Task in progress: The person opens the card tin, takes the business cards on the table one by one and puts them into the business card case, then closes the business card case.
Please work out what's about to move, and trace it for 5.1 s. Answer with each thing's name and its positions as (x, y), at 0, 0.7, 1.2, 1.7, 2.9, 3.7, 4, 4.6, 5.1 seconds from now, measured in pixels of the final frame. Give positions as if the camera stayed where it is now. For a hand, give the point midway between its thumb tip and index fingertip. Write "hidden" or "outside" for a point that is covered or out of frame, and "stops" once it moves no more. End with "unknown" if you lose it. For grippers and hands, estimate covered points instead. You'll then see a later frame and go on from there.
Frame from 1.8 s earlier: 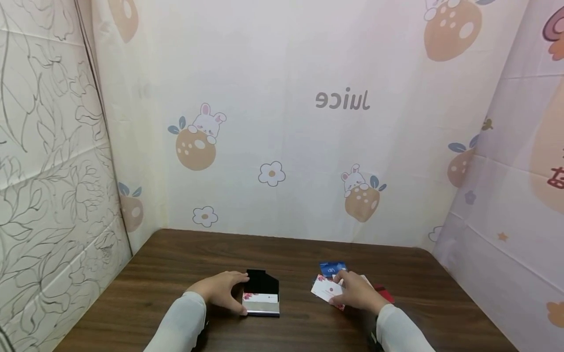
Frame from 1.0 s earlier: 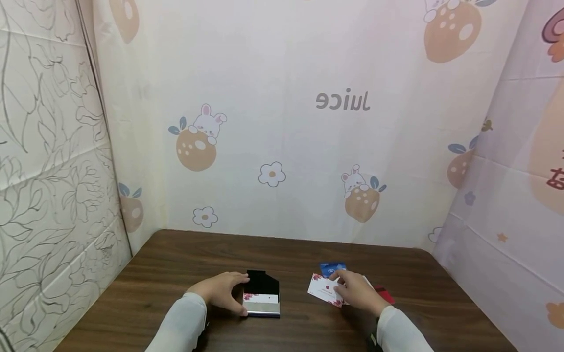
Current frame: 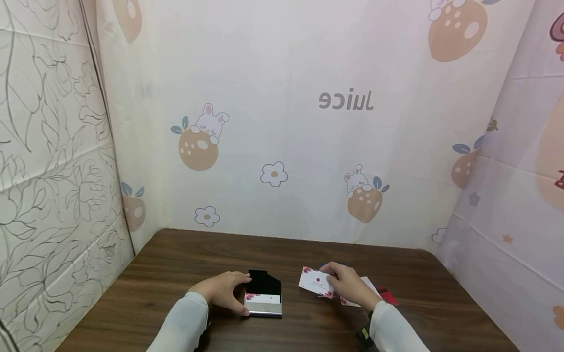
white business card with red flowers: (316, 283) (290, 279) (277, 280) (265, 286) (263, 292) (261, 295) stops
right hand: (332, 276) (306, 273) (292, 274) (278, 279) (275, 293) (275, 299) stops

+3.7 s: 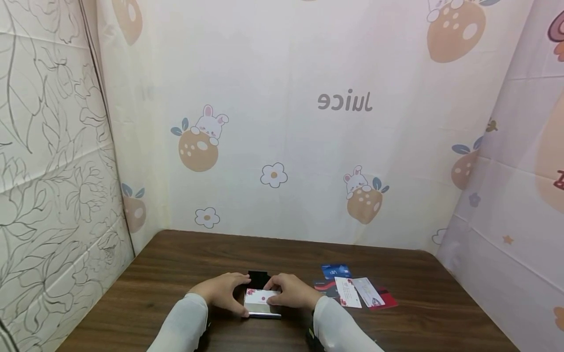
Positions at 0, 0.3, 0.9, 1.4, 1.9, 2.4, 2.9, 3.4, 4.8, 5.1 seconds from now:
right hand: (274, 300) (274, 302) (274, 302) (275, 301) (288, 297) (304, 292) (335, 284) (356, 284) (379, 304) (379, 304)

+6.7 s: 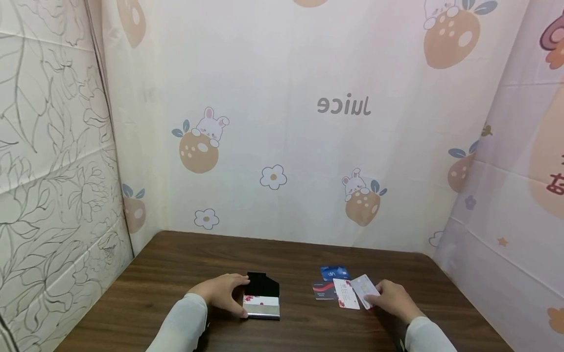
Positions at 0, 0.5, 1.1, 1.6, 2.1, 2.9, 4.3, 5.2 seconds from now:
pale lavender business card: (365, 290) (365, 288) (359, 276) (345, 274) (329, 274) (291, 275) (263, 289) (261, 293)
right hand: (381, 299) (382, 292) (375, 278) (363, 273) (346, 271) (307, 269) (277, 283) (275, 292)

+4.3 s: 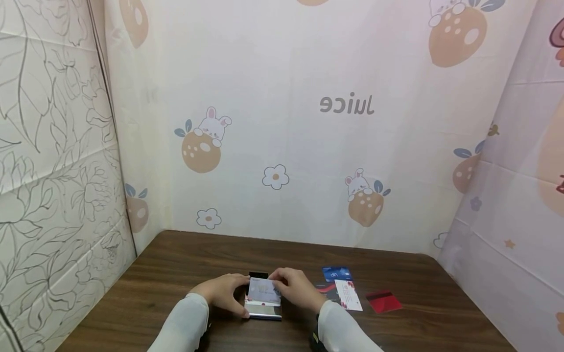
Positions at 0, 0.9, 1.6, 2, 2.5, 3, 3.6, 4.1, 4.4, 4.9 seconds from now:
pale lavender business card: (264, 289) (263, 294) (262, 298) stops
right hand: (278, 284) (277, 293) (277, 301) (277, 303) (277, 303) (278, 301) (288, 297) (304, 295) (314, 293) (345, 288)

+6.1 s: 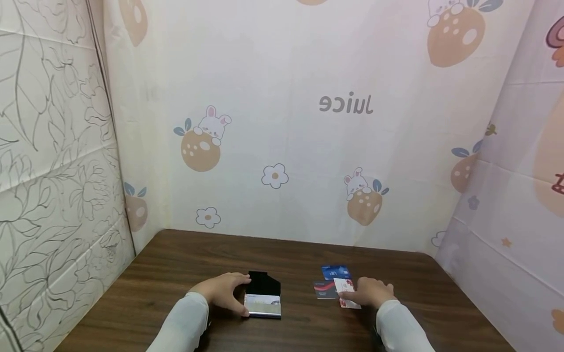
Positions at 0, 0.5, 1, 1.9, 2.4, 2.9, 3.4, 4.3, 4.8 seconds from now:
white business card with red flowers: (347, 293) (347, 294) (348, 293) (346, 291) (345, 290) (343, 286) (339, 280) (314, 276) (298, 276)
right hand: (358, 298) (359, 297) (359, 298) (358, 294) (359, 288) (356, 281) (351, 273) (327, 271) (310, 270)

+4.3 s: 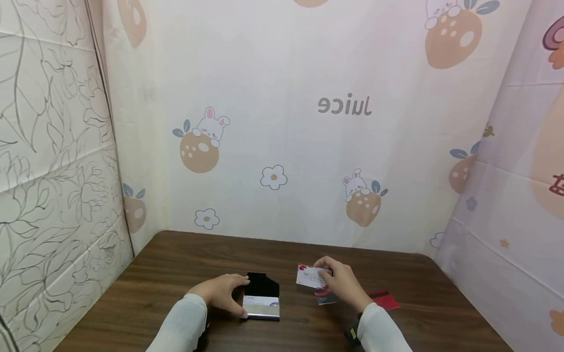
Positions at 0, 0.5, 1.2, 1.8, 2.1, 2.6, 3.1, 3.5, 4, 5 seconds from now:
white business card with red flowers: (312, 277) (296, 277) (266, 283) (262, 291) (261, 294) (260, 295) (260, 298) stops
right hand: (326, 272) (309, 271) (278, 276) (274, 284) (273, 290) (272, 296) (273, 300) (273, 302) (275, 303) (280, 300)

